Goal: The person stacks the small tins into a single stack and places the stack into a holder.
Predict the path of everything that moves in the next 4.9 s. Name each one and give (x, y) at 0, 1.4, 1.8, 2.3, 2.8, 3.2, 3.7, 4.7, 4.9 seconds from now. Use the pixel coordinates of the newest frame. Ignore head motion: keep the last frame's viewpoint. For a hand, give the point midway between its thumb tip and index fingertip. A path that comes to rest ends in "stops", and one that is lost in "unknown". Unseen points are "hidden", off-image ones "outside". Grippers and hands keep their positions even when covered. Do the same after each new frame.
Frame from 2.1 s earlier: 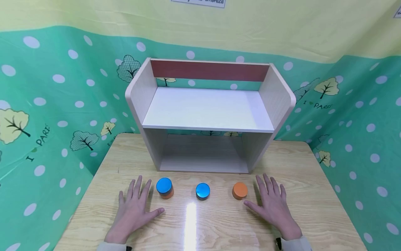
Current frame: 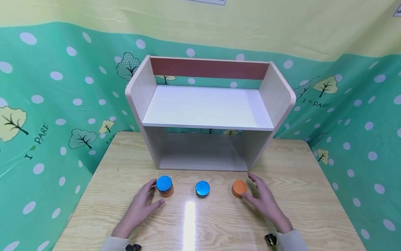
orange round tin: (239, 188) (239, 188) (238, 189) (237, 187) (236, 185) (234, 185) (230, 184) (214, 180) (210, 179)
right hand: (244, 185) (240, 188) (239, 188) (238, 185) (236, 184) (233, 184) (229, 182) (213, 178) (209, 177)

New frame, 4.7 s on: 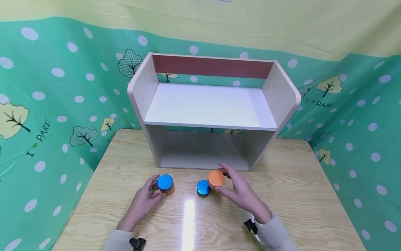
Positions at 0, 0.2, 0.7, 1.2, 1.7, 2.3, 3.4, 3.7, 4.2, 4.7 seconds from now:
orange round tin: (216, 179) (212, 178) (199, 175) (188, 175) (179, 175) (167, 178) (163, 179) stops
right hand: (215, 178) (211, 177) (197, 174) (187, 174) (175, 174) (163, 176) (159, 178) (160, 178) (172, 176) (183, 174)

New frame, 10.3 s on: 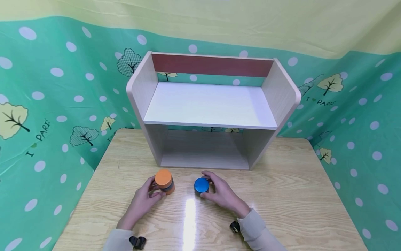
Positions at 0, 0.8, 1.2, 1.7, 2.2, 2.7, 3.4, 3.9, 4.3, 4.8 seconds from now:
blue round tin: (201, 185) (201, 185) (201, 184) (201, 183) (200, 182) (198, 180) (195, 179) (193, 177) (190, 176) (186, 175)
right hand: (199, 185) (198, 184) (198, 183) (197, 182) (197, 181) (195, 179) (193, 177) (191, 175) (188, 175) (184, 174)

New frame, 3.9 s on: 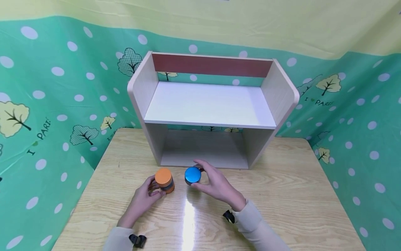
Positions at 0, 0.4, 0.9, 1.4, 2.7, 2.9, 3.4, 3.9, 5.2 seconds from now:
blue round tin: (192, 176) (190, 175) (186, 174) (182, 173) (168, 172) (166, 172) (162, 172) stops
right hand: (190, 174) (188, 174) (184, 173) (179, 171) (164, 171) (162, 170) (157, 171) (156, 172) (169, 176)

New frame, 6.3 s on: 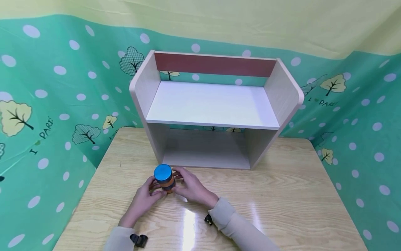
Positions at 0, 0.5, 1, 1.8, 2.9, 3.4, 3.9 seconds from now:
orange round tin: (165, 183) (165, 183) (165, 183) (165, 183) (166, 183) (170, 182) (177, 182)
blue round tin: (163, 174) (163, 174) (163, 174) (163, 174) (164, 173) (168, 173) (175, 172)
blue and orange pair of tins: (168, 188) (168, 188) (168, 188) (168, 188) (168, 189) (171, 189) (178, 189)
left hand: (160, 185) (160, 186) (160, 186) (160, 186) (161, 186) (164, 185) (171, 185)

